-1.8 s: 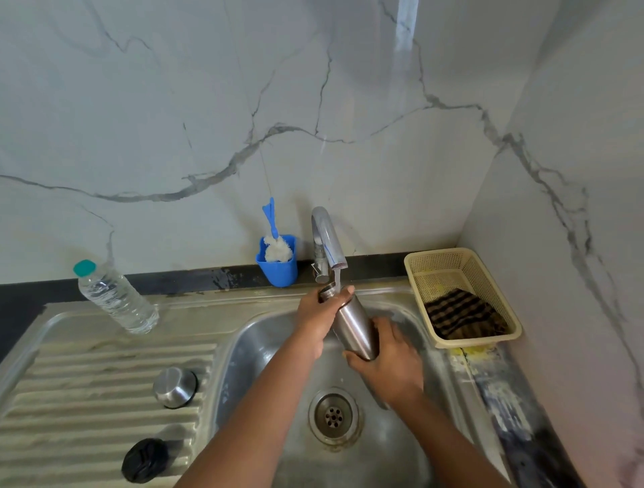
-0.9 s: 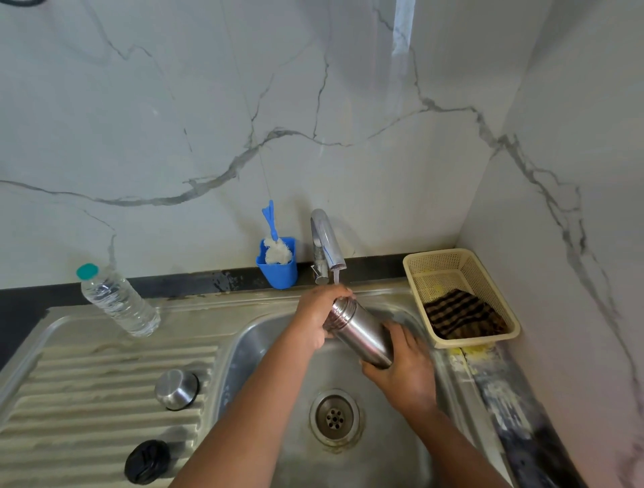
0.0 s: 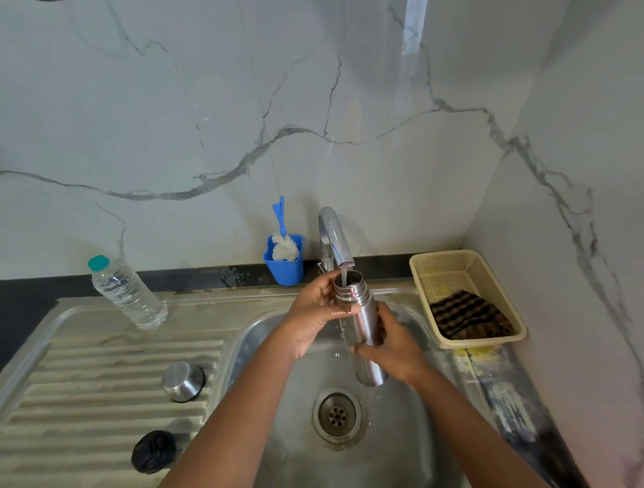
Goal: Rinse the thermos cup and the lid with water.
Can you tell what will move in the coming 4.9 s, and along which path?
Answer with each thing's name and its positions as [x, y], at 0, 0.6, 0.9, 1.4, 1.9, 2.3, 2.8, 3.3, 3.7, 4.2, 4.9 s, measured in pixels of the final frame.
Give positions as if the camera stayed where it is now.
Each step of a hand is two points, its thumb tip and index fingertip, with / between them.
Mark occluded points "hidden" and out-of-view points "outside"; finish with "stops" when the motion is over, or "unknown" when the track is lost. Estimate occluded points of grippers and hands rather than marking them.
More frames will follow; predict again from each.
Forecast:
stainless steel thermos bottle: [361, 330] [364, 333] [360, 331] [350, 340] [335, 390] [360, 403] [351, 388] [355, 338] [360, 334] [359, 332] [352, 320]
left hand: [360, 315]/[353, 275] [318, 279]/[329, 276] [310, 286]/[318, 283] [308, 289]/[318, 285] [330, 304]/[337, 295] [337, 308]/[345, 304] [353, 306]/[343, 294] [345, 272]/[339, 269] [367, 286]/[347, 269] [371, 299]/[344, 277] [345, 296]/[316, 294]
right hand: [352, 353]/[361, 311] [353, 356]/[363, 311] [346, 355]/[364, 314] [336, 359]/[355, 317] [333, 357]/[331, 373] [366, 376]/[344, 397] [331, 379]/[366, 323] [349, 386]/[372, 350] [347, 384]/[371, 356] [352, 392]/[372, 354] [373, 365]/[391, 326]

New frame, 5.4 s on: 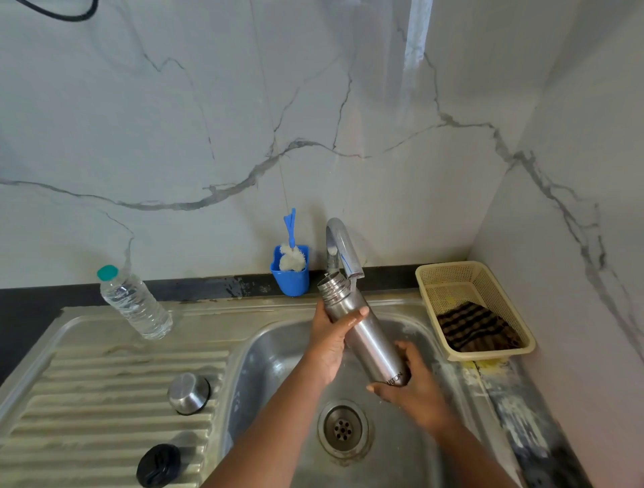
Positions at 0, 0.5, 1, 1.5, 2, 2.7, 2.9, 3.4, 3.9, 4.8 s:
stainless steel thermos bottle: [365, 332] [361, 337] [352, 326] [361, 335] [363, 327] [337, 326] [328, 324] [351, 341] [349, 321] [347, 320]
left hand: [371, 314]/[349, 293] [371, 304]/[350, 285] [350, 294]/[321, 287] [374, 313]/[346, 298] [374, 303]/[343, 291] [332, 302]/[308, 288] [314, 312]/[291, 312] [349, 359]/[338, 330] [365, 329]/[353, 298] [366, 364]/[344, 324]
right hand: [368, 390]/[389, 349] [373, 363]/[379, 354] [390, 340]/[365, 360] [362, 398]/[385, 358] [376, 379]/[397, 336] [367, 361]/[375, 333] [358, 351]/[371, 318] [329, 309]/[339, 290] [331, 316]/[340, 278] [334, 292]/[349, 266]

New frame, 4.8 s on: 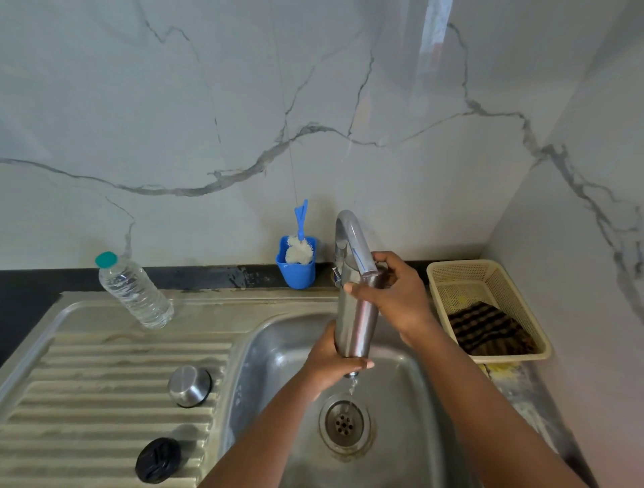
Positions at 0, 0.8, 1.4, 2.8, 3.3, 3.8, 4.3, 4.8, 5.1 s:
stainless steel thermos bottle: [356, 318] [385, 364] [360, 348] [341, 363] [357, 395] [355, 397] [347, 335] [323, 317] [344, 327]
left hand: [374, 364]/[352, 321] [364, 319]/[375, 321] [380, 295]/[369, 281] [377, 322]/[358, 282] [372, 338]/[367, 352] [385, 326]/[372, 335] [315, 284]/[307, 293] [275, 306]/[284, 314] [325, 342]/[331, 344]
right hand: [345, 290]/[362, 262] [376, 411]/[383, 364] [340, 427]/[371, 340] [339, 339]/[346, 309] [355, 344]/[335, 368] [348, 346]/[360, 338] [329, 319]/[343, 304] [350, 293]/[363, 287] [331, 306]/[351, 285]

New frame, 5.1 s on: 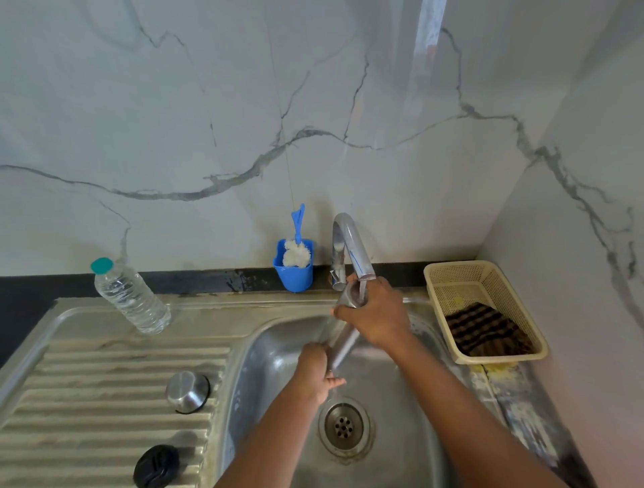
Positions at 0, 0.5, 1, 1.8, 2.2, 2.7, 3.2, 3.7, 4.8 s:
stainless steel thermos bottle: [342, 330] [358, 330] [361, 324] [404, 354] [383, 364] [369, 348] [351, 353] [334, 384] [356, 385]
left hand: [323, 345]/[329, 347] [376, 332]/[364, 290] [385, 353]/[360, 300] [350, 308]/[375, 288] [392, 309]/[373, 281] [384, 331]/[367, 281] [366, 324]/[350, 287] [363, 335]/[357, 310] [364, 313]/[364, 316]
right hand: [329, 309]/[348, 288] [342, 307]/[350, 285] [354, 293]/[378, 264] [408, 412]/[436, 372] [371, 435]/[404, 368] [345, 345]/[365, 302] [341, 349]/[344, 302] [345, 330]/[367, 301] [345, 331]/[365, 299]

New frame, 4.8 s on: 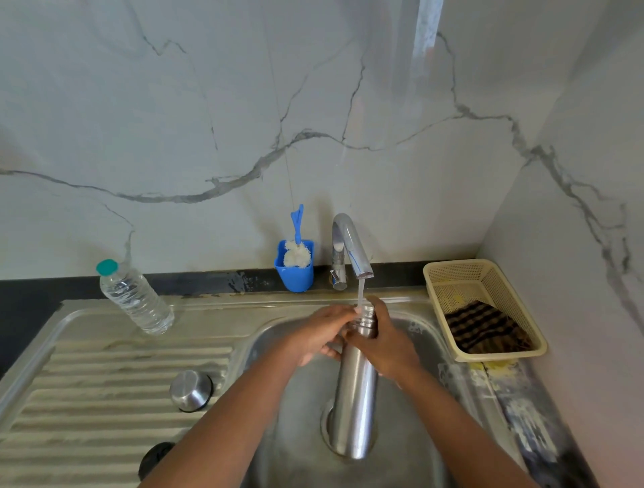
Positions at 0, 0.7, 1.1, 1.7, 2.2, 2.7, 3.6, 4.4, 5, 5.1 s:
stainless steel thermos bottle: [356, 382] [367, 341] [371, 348] [365, 343] [370, 342] [376, 362] [424, 390] [407, 431] [369, 465] [338, 462]
left hand: [364, 311]/[364, 315] [381, 311]/[360, 286] [381, 319]/[358, 291] [370, 311]/[346, 293] [381, 341]/[370, 302] [379, 332]/[364, 301] [379, 358]/[381, 367] [321, 439]/[329, 431] [285, 452]/[287, 450] [281, 438]/[284, 437]
right hand: [345, 330]/[365, 298] [341, 338]/[369, 314] [372, 393]/[372, 360] [369, 394]/[386, 360] [363, 389]/[381, 352] [354, 373]/[378, 339] [404, 410]/[419, 370] [389, 433]/[391, 401] outside/[348, 433] [302, 485]/[324, 418]

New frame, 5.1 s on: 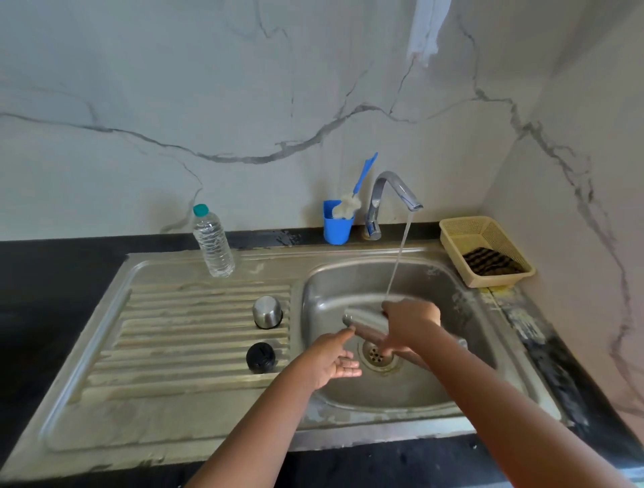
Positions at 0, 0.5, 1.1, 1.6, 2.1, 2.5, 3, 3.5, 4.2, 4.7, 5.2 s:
stainless steel thermos bottle: [402, 338] [257, 271] [202, 307] [202, 313] stops
black thermos stopper lid: [261, 357] [261, 357] [261, 357] [261, 357] [261, 357] [258, 358] [346, 298] [404, 257] [401, 254] [396, 262] [396, 255]
left hand: [357, 328]/[350, 338] [267, 270]/[253, 248] [218, 319]/[193, 290] [219, 324]/[192, 294] [208, 358]/[196, 354] [253, 377]/[254, 362] [342, 311]/[343, 298] [403, 248]/[403, 250] [404, 244]/[396, 250] [398, 242]/[400, 248] [386, 251]/[389, 256]
right hand: [379, 353]/[386, 316] [246, 291]/[260, 244] [192, 335]/[205, 288] [194, 340]/[207, 296] [242, 348]/[246, 324] [257, 356]/[260, 340] [345, 304]/[349, 290] [403, 265]/[403, 244] [402, 255]/[405, 239] [402, 248]/[397, 262] [401, 265]/[401, 246]

